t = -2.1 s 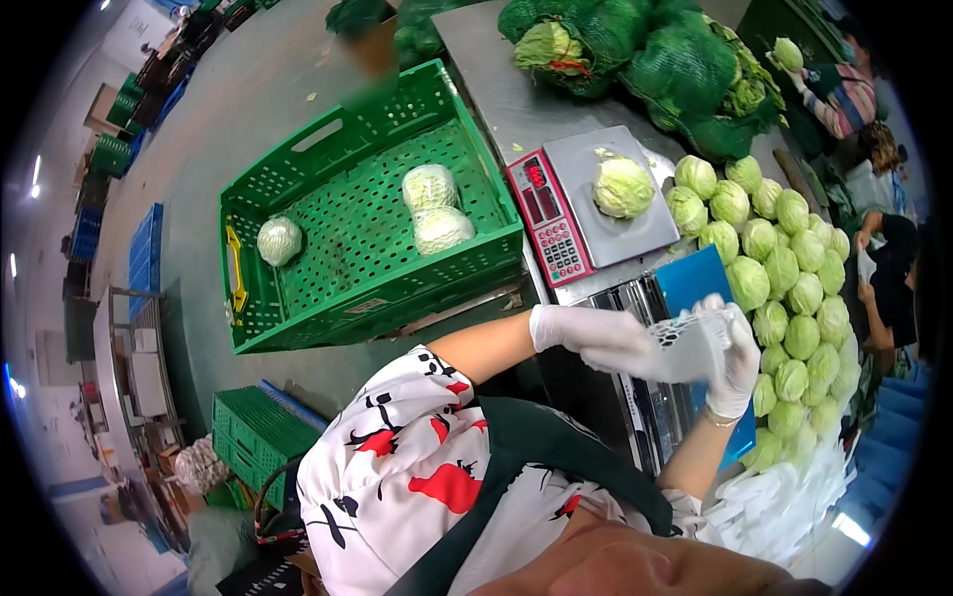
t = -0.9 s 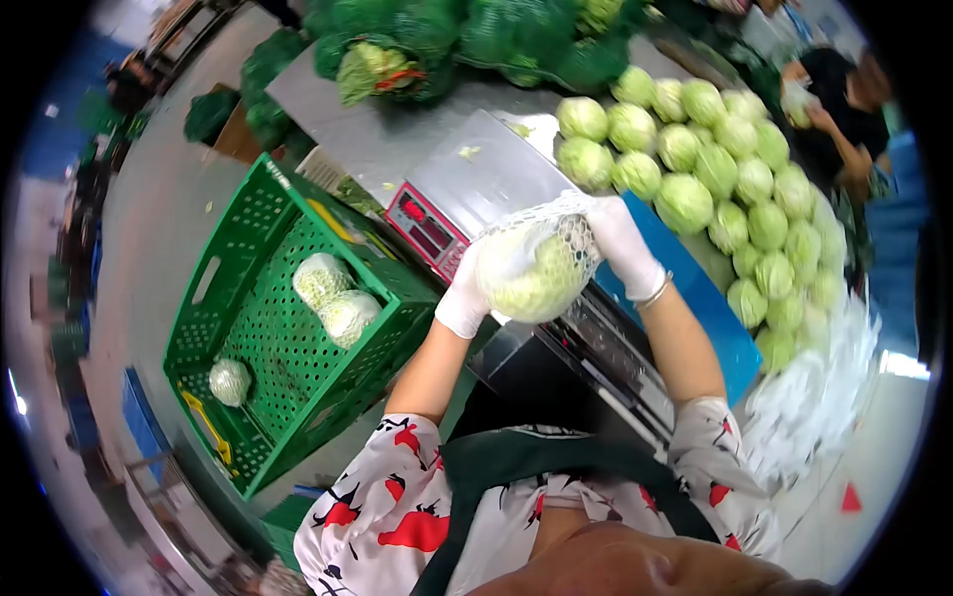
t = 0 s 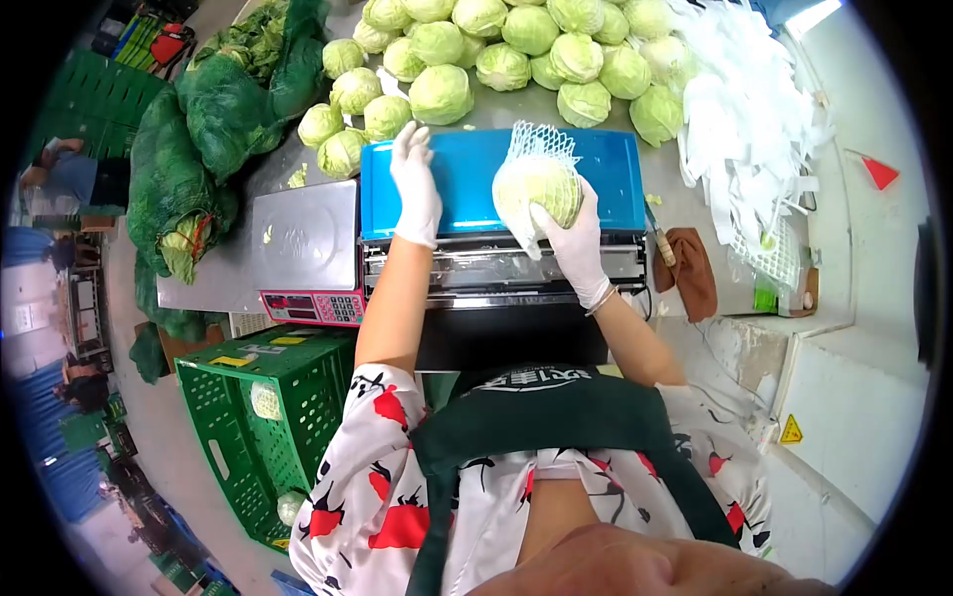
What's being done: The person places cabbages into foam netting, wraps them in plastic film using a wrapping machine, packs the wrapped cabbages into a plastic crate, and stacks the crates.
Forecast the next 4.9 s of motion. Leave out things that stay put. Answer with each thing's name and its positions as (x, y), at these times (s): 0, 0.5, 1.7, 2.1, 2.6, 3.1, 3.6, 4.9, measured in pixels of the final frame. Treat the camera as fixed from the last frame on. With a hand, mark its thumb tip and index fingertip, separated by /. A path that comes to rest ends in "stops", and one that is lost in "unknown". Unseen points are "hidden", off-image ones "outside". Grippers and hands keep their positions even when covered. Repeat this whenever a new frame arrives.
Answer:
pale green cabbage: (536, 194) (494, 195) (494, 195) (494, 195) (492, 191) (514, 352) (507, 352) (314, 413)
white foam net sleeve: (538, 182) (493, 190) (493, 190) (493, 190) (491, 185) (513, 353) (507, 352) (314, 413)
left hand: (416, 143)/(412, 123) (416, 267)/(375, 241) (410, 267)/(383, 235) (442, 291)/(456, 283) (480, 227)/(463, 141) (489, 337)/(495, 327) (474, 389)/(468, 354) (263, 418)/(294, 373)
right hand: (533, 211)/(572, 176) (600, 252)/(625, 237) (563, 254)/(593, 237) (573, 277)/(567, 270) (514, 230)/(507, 148) (531, 352)/(523, 322) (554, 371)/(549, 357) (605, 267)/(604, 258)

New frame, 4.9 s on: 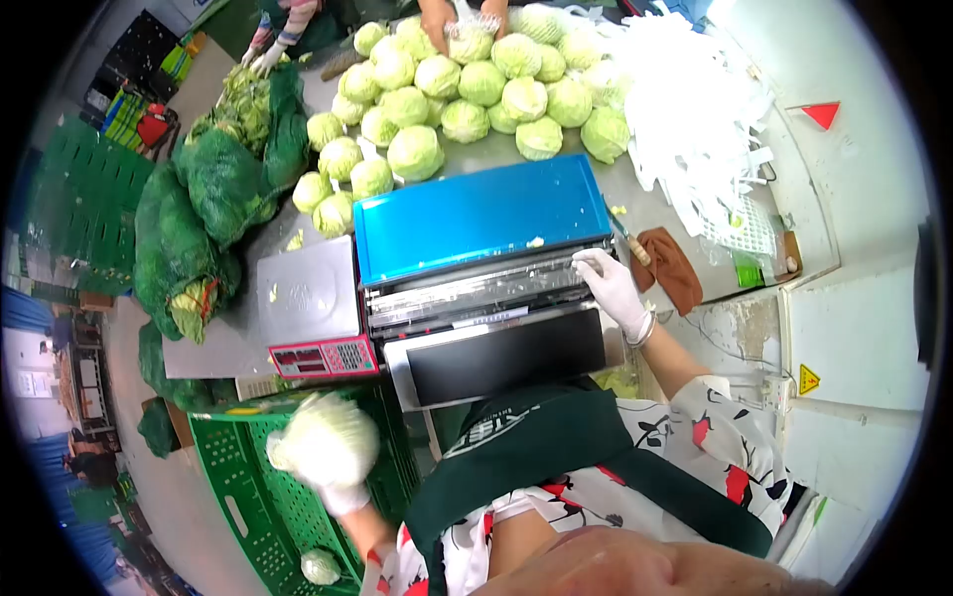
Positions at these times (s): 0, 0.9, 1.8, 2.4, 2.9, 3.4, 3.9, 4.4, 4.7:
pale green cabbage: (331, 440) (284, 510) stops
white foam net sleeve: (331, 440) (284, 510) stops
small cabbage in foam net: hidden (520, 54) (347, 245) (296, 294) (261, 317) (282, 303) (285, 297) stops
large cabbage in foam net: hidden hidden hidden (449, 44) (449, 44) (449, 44) (449, 44) (461, 45) (491, 38)
left hand: (281, 443)/(310, 401) (286, 357)/(274, 338) (366, 271)/(344, 248) (319, 298)/(268, 307) (325, 354)/(280, 354) (262, 300)/(228, 319) (326, 273)/(293, 256) (376, 248)/(359, 223) (385, 236)/(374, 212)
right hand: (579, 266)/(577, 260) (503, 48)/(533, 34) (370, 219)/(362, 213) (356, 333)/(339, 307) (327, 260)/(332, 248) (319, 274)/(327, 268) (378, 111)/(398, 93) (443, 40)/(467, 28) (507, 25)/(492, 25)

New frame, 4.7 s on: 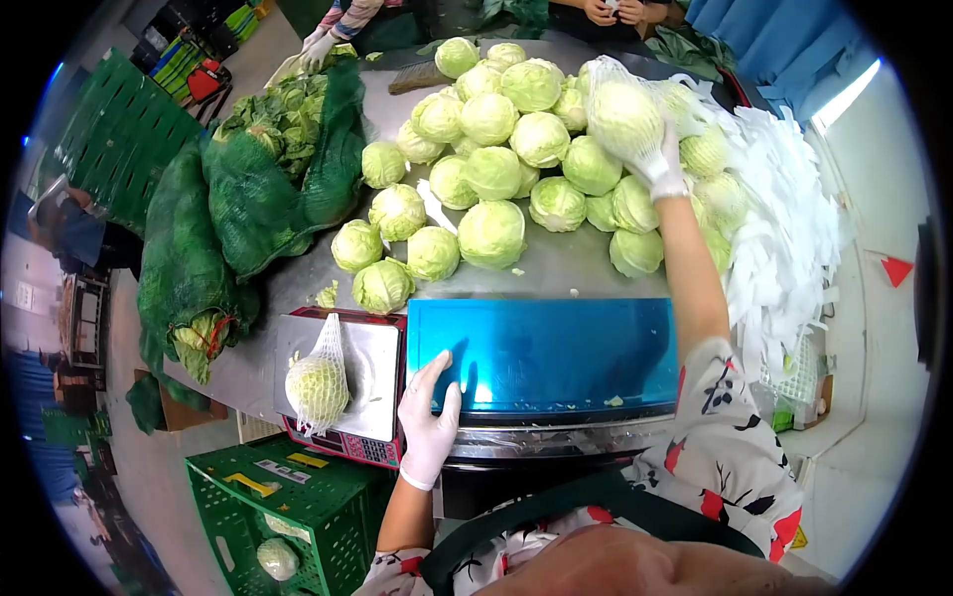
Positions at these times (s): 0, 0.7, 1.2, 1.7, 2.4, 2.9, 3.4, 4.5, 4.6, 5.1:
large cabbage in foam net: (624, 118) (554, 376) (554, 376) (554, 376) (558, 523) (533, 504) (539, 516) (274, 578) (266, 589) (301, 590)
small pale green cabbage: (638, 206) (638, 206) (638, 206) (638, 206) (638, 206) hidden hidden (638, 199) (641, 198) (594, 338)
left hand: (454, 385)/(444, 354) (468, 427)/(430, 391) (456, 446)/(439, 418) (458, 489)/(431, 429) (535, 536)/(537, 504) (492, 538)/(490, 513) (519, 536)/(518, 533) (245, 592)/(241, 562) outside/(242, 579) (272, 510)/(239, 496)
right hand: (653, 110)/(628, 100) (639, 419)/(692, 383) (628, 432)/(624, 423) (672, 495)/(676, 446) (580, 534)/(571, 504) (598, 523)/(595, 521) (540, 528)/(534, 524) (618, 219)/(655, 167) (622, 214)/(663, 169) (595, 352)/(603, 289)

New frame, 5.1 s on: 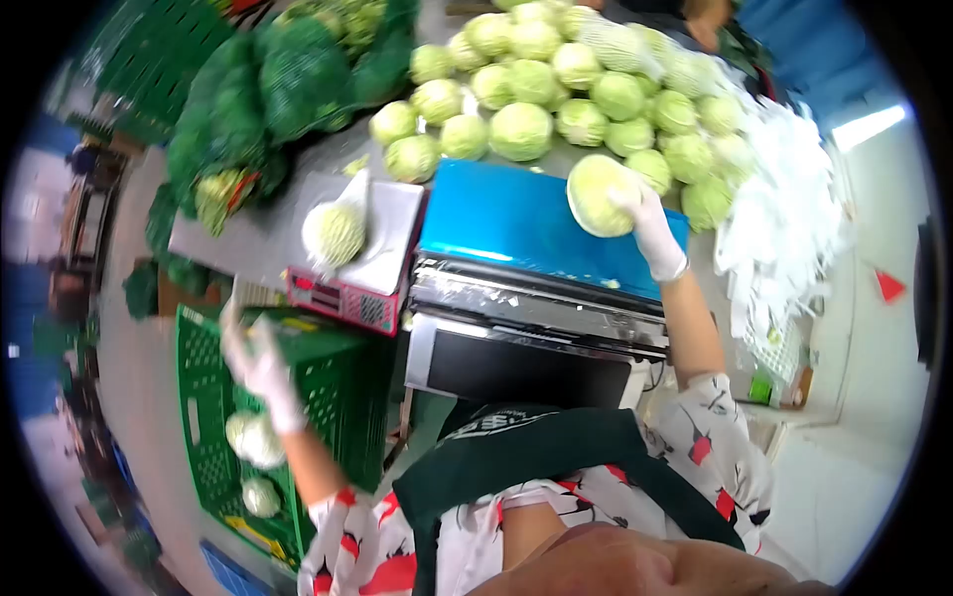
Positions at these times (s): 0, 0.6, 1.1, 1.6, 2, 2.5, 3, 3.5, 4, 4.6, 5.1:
small cabbage in foam net: (334, 232) (313, 247) (223, 342) (209, 390) (406, 244) (484, 209) (481, 195) stops
small pale green cabbage: (602, 195) (375, 223) (361, 226) (361, 223) (486, 204) (581, 234) stops
white foam net sleeve: hidden hidden hidden hidden hidden hidden hidden (601, 306) (589, 396) (621, 391) (568, 390)
left hand: (264, 321)/(234, 304) (301, 236)/(292, 229) (203, 370)/(204, 312) (186, 404)/(183, 344) (366, 257)/(385, 228) (493, 213)/(468, 188) (509, 206)/(510, 158) (620, 272)/(624, 273) (602, 300)/(607, 264) (588, 294)/(588, 303) (532, 286)/(559, 310)
right hand: (601, 199)/(613, 162) (359, 246)/(381, 189) (357, 196)/(393, 156) (350, 248)/(365, 189) (464, 222)/(512, 173) (607, 250)/(648, 226) (743, 290)/(747, 294) (660, 306)/(673, 288) (615, 305)/(615, 281) (619, 311)/(618, 283) (597, 379)/(577, 366)

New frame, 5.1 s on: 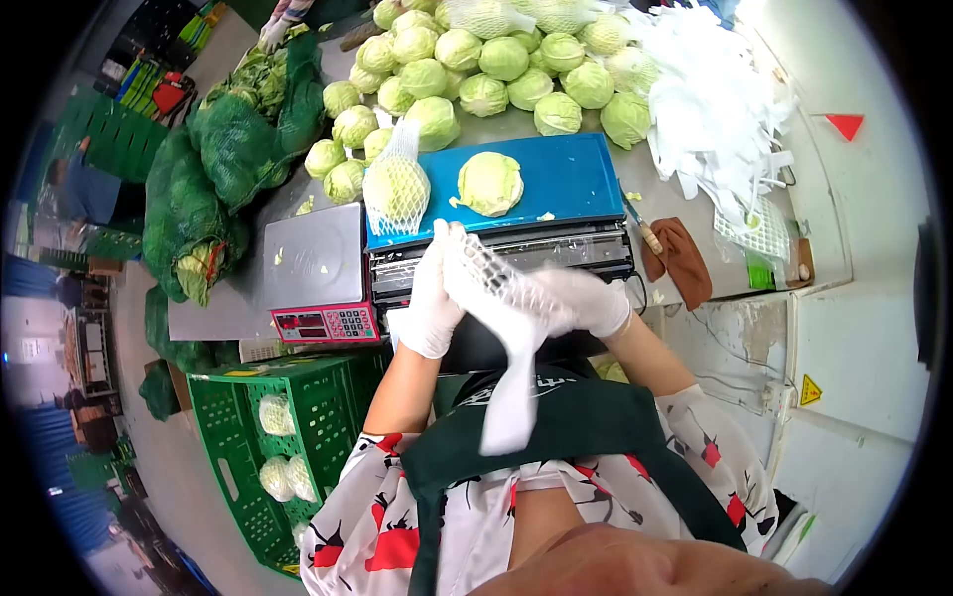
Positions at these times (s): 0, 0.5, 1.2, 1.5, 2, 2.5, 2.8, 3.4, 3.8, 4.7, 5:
small cabbage in foam net: (396, 189) (396, 189) (396, 189) (396, 189) (443, 184) (441, 198) (438, 199) (438, 199) (441, 185) (484, 337) (485, 337)
small pale green cabbage: (490, 183) (490, 183) (503, 215) (504, 185) (500, 175) (508, 187) (505, 187) (505, 187) (504, 171) (541, 327) (546, 325)
white foam net sleeve: (509, 310) (492, 240) (497, 201) (501, 184) (498, 166) (506, 181) (505, 181) (505, 181) (503, 168) (542, 327) (546, 325)
left hand: (434, 226)/(465, 238) (432, 231)/(451, 211) (458, 182)/(482, 170) (472, 148)/(462, 138) (454, 185)/(417, 164) (428, 207)/(391, 178) (398, 277)/(363, 253) (377, 327)/(379, 307) (441, 210)/(422, 155) (454, 333)/(475, 340) (440, 361)/(436, 333)
right hand: (535, 291)/(517, 290) (540, 207)/(541, 206) (517, 154)/(499, 163) (523, 151)/(497, 157) (489, 190)/(520, 143) (517, 188)/(548, 143) (575, 249)/(608, 232) (620, 294)/(614, 289) (514, 200)/(519, 139) (559, 310)/(541, 328) (577, 357)/(578, 349)

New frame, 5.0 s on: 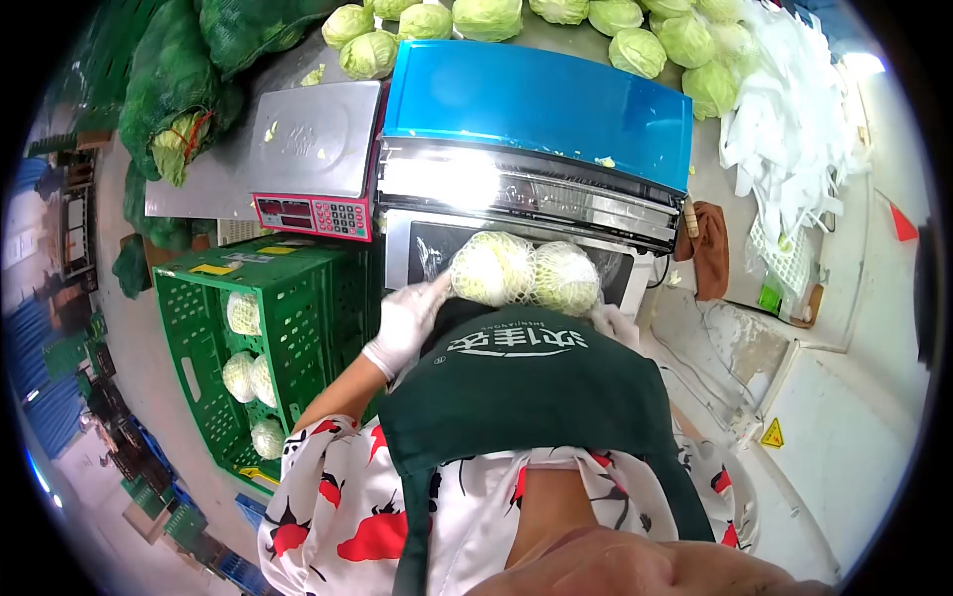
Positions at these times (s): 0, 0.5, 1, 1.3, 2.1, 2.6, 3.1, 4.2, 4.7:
small cabbage in foam net: (493, 268) (508, 310) (542, 344) (507, 271) (211, 330) (242, 290) (242, 290) hidden hidden
small pale green cabbage: (564, 277) (571, 326) (609, 322) (565, 300) (251, 335) (261, 302) (261, 302) hidden hidden
white foam net sleeve: (564, 277) (571, 326) (609, 321) (566, 300) (251, 335) (261, 302) (261, 302) hidden hidden
cabbage in foam net: outside outside outside outside outside outside outside (612, 46) (566, 101)
left hand: (440, 292)/(445, 261) (471, 317)/(479, 317) (507, 319)/(540, 302) (423, 277)/(444, 259) (286, 341)/(259, 317) (278, 351)/(244, 332) (223, 302)/(208, 291) (563, 59)/(541, 39) (481, 124)/(447, 67)
right hand: (588, 322)/(589, 313) (577, 341)/(579, 347) (661, 262)/(640, 246) (570, 269)/(534, 262) (190, 348)/(198, 364) (267, 403)/(254, 377) (370, 350)/(361, 313) (652, 48)/(626, 27) (613, 163)/(640, 135)

